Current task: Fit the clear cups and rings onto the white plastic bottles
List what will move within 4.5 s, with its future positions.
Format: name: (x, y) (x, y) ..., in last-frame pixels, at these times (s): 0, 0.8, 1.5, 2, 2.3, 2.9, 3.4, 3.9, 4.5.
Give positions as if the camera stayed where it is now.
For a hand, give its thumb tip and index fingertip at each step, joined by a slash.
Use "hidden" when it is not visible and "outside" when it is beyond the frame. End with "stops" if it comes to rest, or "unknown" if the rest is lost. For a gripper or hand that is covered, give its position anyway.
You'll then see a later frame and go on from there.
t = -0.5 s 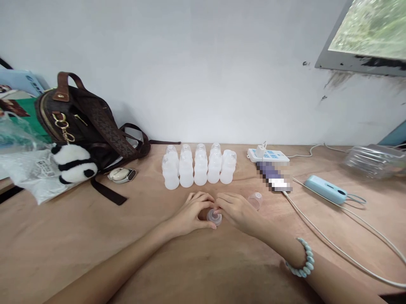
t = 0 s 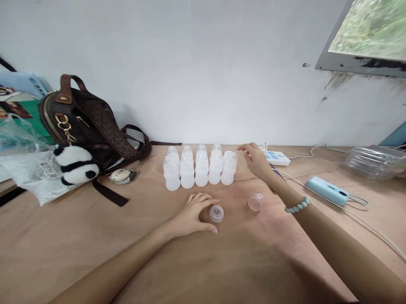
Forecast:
white plastic bottle: (228, 170) (212, 192) (204, 184) (206, 193) (207, 193) (209, 190) (206, 195) (212, 196) (213, 197)
clear ring with nipple: (216, 213) (216, 213) (231, 185) (228, 194) (228, 192) (231, 185) (228, 195) (234, 193) (233, 193)
left hand: (221, 236)/(223, 204) (211, 208)/(203, 184) (200, 191)/(199, 184) (198, 189)/(203, 198) (201, 193)/(202, 193) (204, 198)/(203, 186) (197, 189)/(194, 209) (207, 205)/(206, 191) (208, 209)/(206, 191)
right hand: (246, 156)/(237, 154) (229, 188)/(227, 189) (225, 191)/(225, 182) (225, 198)/(221, 187) (224, 196)/(222, 183) (227, 191)/(224, 180) (225, 199)/(220, 190) (231, 186)/(228, 193) (229, 188)/(228, 194)

